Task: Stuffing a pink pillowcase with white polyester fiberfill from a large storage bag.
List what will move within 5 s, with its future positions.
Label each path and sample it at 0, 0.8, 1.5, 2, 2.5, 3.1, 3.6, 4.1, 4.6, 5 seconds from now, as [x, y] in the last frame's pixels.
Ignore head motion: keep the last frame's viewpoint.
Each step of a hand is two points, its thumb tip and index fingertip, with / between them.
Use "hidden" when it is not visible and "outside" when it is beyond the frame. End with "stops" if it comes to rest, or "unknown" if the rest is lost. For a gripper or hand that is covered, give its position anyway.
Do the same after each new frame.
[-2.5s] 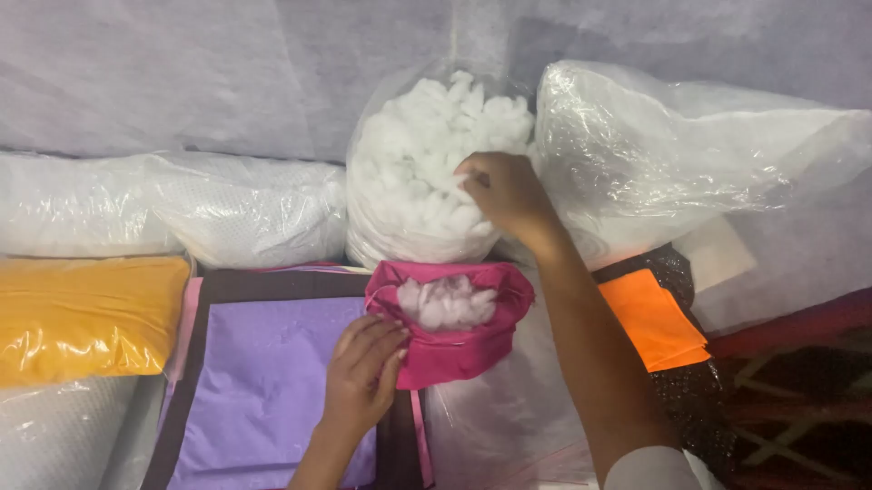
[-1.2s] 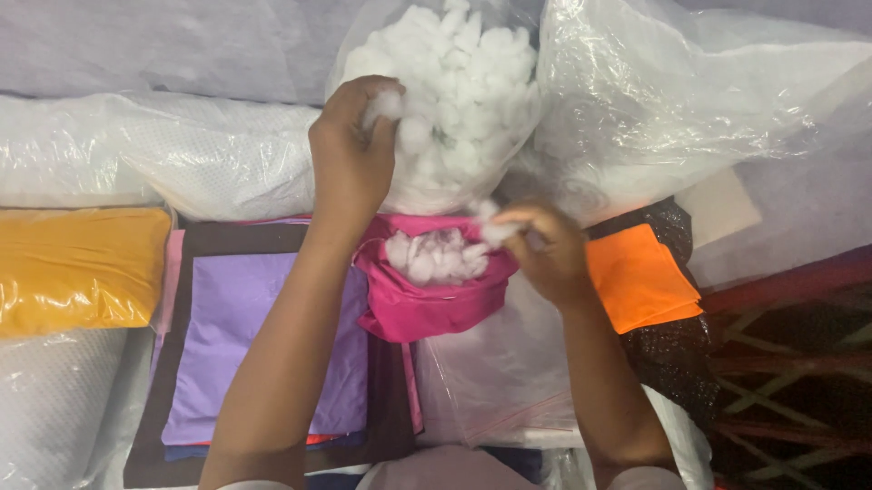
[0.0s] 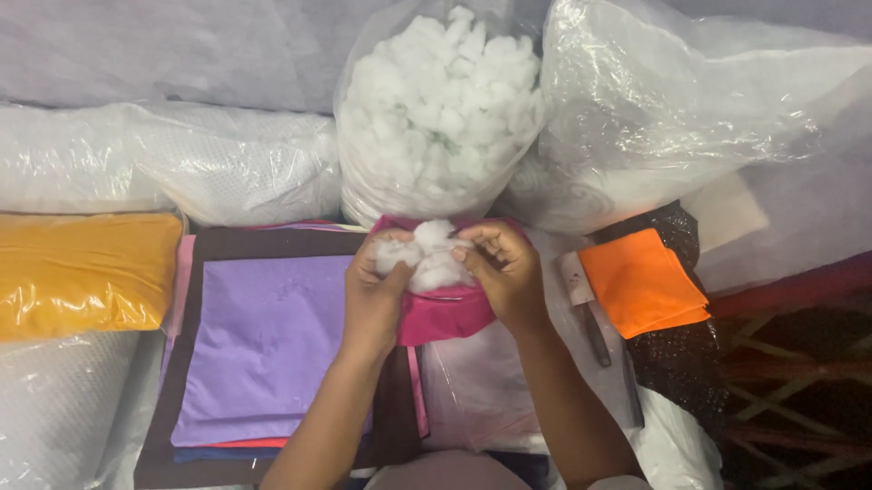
white fiberfill clump: [422, 253] [415, 267] [411, 263] [386, 259] [393, 261] [433, 267] [418, 238] [437, 230] [369, 236] [376, 232]
left hand: [412, 262]/[410, 236] [416, 279]/[409, 254] [398, 277]/[400, 250] [370, 276]/[370, 245] [380, 277]/[378, 246] [423, 286]/[435, 247] [376, 234]/[374, 226] [401, 242]/[402, 237] [367, 225]/[363, 221] [371, 246]/[357, 213]
right hand: [457, 251]/[462, 235] [501, 265]/[491, 275] [543, 349]/[538, 341] [537, 354]/[520, 336] [525, 433]/[506, 414] [463, 269]/[458, 249] [509, 229]/[505, 225] [502, 231]/[508, 231] [458, 249]/[442, 247] [463, 260]/[436, 239]

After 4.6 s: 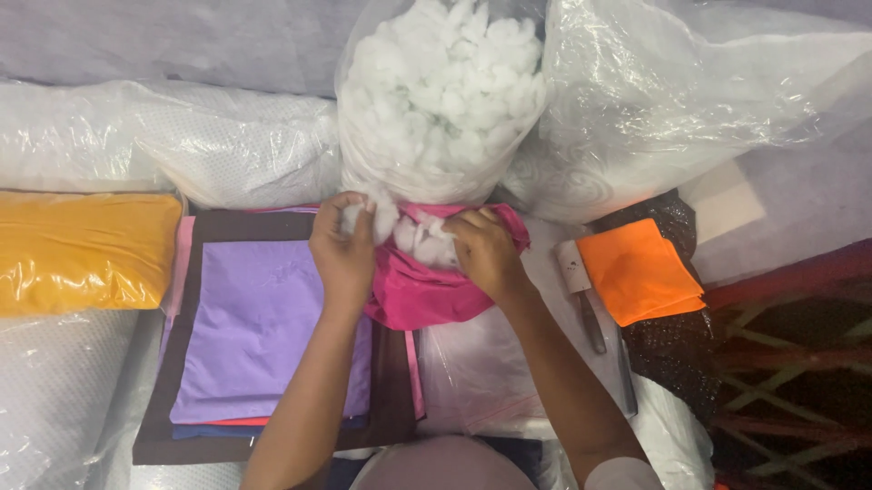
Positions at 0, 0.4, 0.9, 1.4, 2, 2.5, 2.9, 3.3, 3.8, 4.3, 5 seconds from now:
pink pillowcase: [441, 275] [438, 277] [438, 278] [440, 275] [449, 269] [447, 276] [460, 276] [450, 272] stops
white fiberfill clump: [371, 218] [377, 214] [426, 217] [441, 232] hidden hidden hidden hidden hidden hidden hidden
left hand: [368, 207]/[364, 202] [372, 227]/[358, 194] [392, 224]/[387, 209] [435, 246]/[431, 229] [438, 291]/[435, 268] [448, 307]/[462, 279] [467, 319]/[471, 271] [373, 245]/[371, 245] [389, 249]/[359, 222] [448, 335]/[444, 277] [439, 296]/[449, 269]
right hand: [458, 234]/[442, 232] [463, 244]/[436, 223] [473, 224]/[474, 210] [461, 262]/[452, 253] [474, 294]/[477, 292] [505, 263]/[514, 258] [522, 258]/[529, 253] [521, 255]/[536, 247] [521, 256]/[532, 246] [515, 256]/[520, 250] [508, 247]/[518, 229]

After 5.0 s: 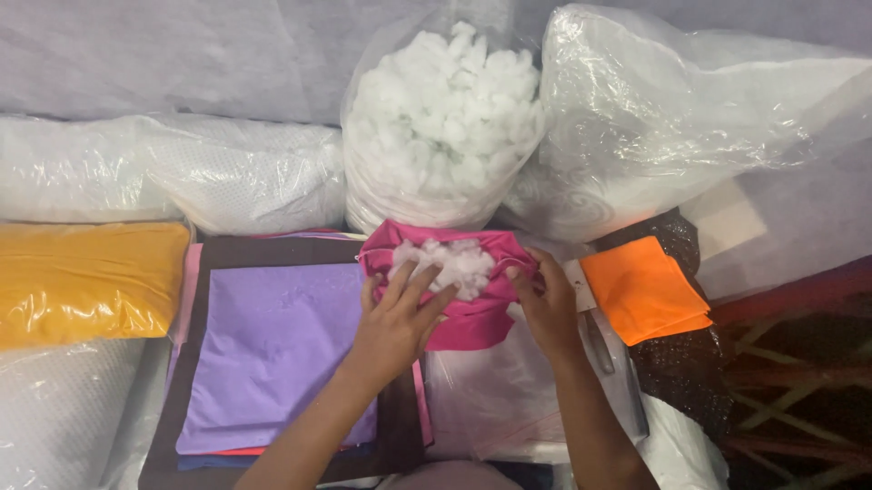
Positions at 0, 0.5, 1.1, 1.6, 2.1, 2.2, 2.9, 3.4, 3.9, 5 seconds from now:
white fiberfill clump: hidden hidden hidden [443, 123] [435, 147] [412, 190] [427, 243] [415, 253] [415, 261] hidden
left hand: [444, 316]/[454, 289] [441, 334]/[450, 309] [415, 332]/[431, 312] [396, 314]/[411, 298] [387, 257]/[315, 200] [412, 248]/[329, 181] [377, 251]/[373, 236] [396, 253]/[392, 245] [401, 262]/[402, 248] [394, 258]/[398, 233]
right hand: [512, 266]/[520, 248] [488, 144]/[488, 106] [481, 89]/[477, 90] [445, 132]/[438, 111] [472, 140]/[463, 124] [453, 182]/[437, 166] [486, 241]/[477, 229] [445, 252]/[442, 244] [437, 253]/[431, 247] [416, 289]/[405, 290]

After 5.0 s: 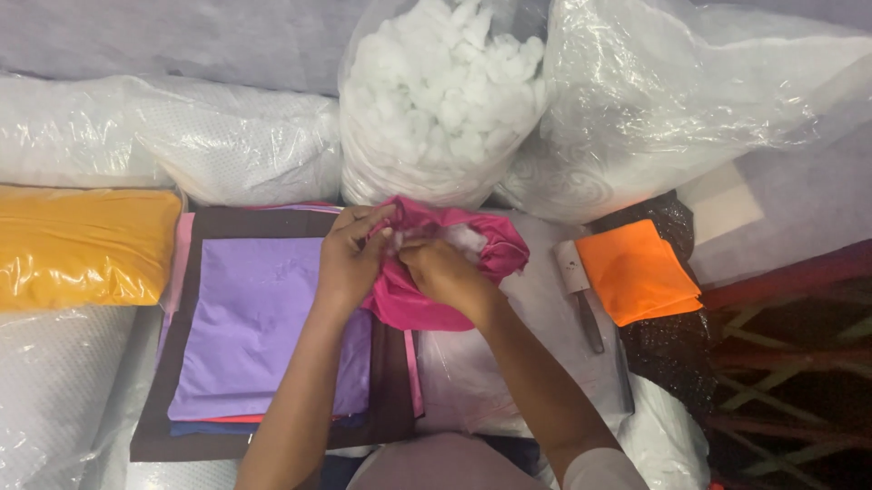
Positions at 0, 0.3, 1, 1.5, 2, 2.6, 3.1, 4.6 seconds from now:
white fiberfill clump: hidden hidden hidden hidden [490, 75] [470, 69] [467, 177] hidden
left hand: [389, 233]/[394, 207] [375, 237]/[375, 209] [480, 307]/[484, 256] [481, 292]/[474, 271] [449, 287]/[455, 278] [399, 266]/[410, 255] [396, 238]/[384, 217] [458, 290]/[430, 228]
right hand: [410, 265]/[399, 266] [470, 226]/[464, 216] [510, 225]/[519, 215] [520, 174]/[518, 172] [500, 84]/[488, 81] [467, 74]/[460, 56] [458, 179]/[453, 151] [492, 232]/[505, 220]

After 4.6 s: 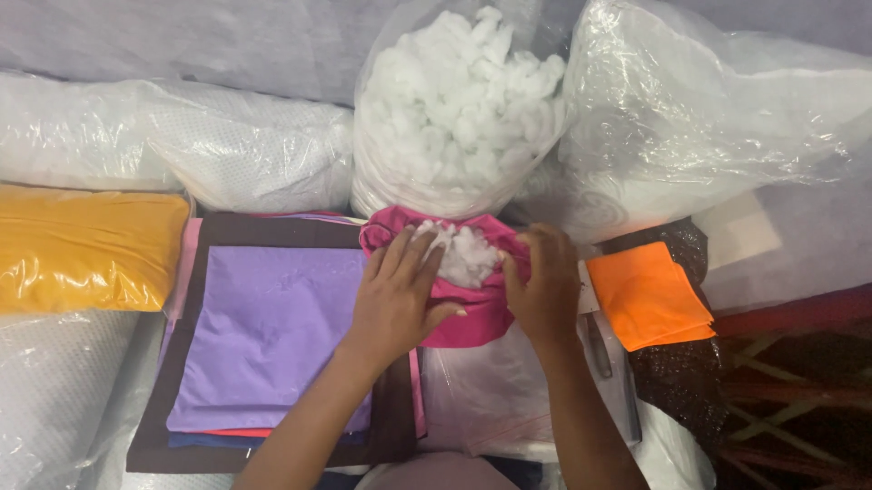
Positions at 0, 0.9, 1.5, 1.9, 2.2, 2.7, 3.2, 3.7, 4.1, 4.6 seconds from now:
white fiberfill clump: hidden hidden hidden hidden [515, 77] [521, 78] [467, 108] [496, 82] [480, 101] [536, 169]
left hand: [468, 312]/[442, 248] [491, 308]/[487, 285] [473, 324]/[477, 306] [443, 319]/[456, 309] [414, 281]/[431, 267] [432, 170]/[388, 86] [479, 137]/[473, 83] [429, 139]/[432, 107] [523, 133]/[492, 67] [446, 116]/[437, 123]
right hand: [505, 253]/[518, 242] [523, 146]/[524, 127] [490, 114]/[501, 83] [489, 115]/[476, 104] [508, 86]/[508, 81] [513, 72]/[519, 67] [474, 118]/[496, 115] [559, 60]/[576, 63] [500, 96]/[524, 98] [540, 179]/[566, 176]

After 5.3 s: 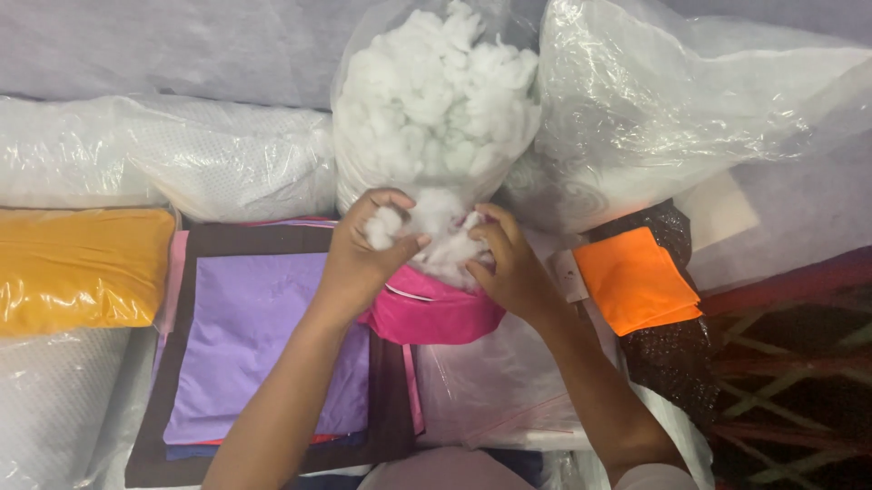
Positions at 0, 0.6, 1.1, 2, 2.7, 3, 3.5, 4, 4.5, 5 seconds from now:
pink pillowcase: [436, 289] [436, 289] [436, 289] [436, 289] [423, 280] [431, 279] [440, 278] [437, 266] stops
white fiberfill clump: [428, 222] [429, 243] [423, 238] [397, 255] [416, 254] hidden hidden hidden hidden hidden
left hand: [427, 236]/[410, 200] [410, 261]/[415, 238] [377, 234]/[381, 231] [392, 284]/[395, 252] [378, 265]/[377, 245] [370, 235]/[354, 239] [399, 251]/[399, 245] [376, 255]/[375, 235] [385, 258]/[390, 237] [378, 264]/[396, 238]
right hand: [466, 262]/[470, 238] [448, 245]/[441, 215] [478, 233]/[470, 225] [424, 262]/[403, 242] [464, 255]/[462, 232] [493, 265]/[497, 257] [520, 269]/[510, 259] [506, 256]/[517, 226] [425, 323]/[421, 278] [407, 280]/[394, 258]

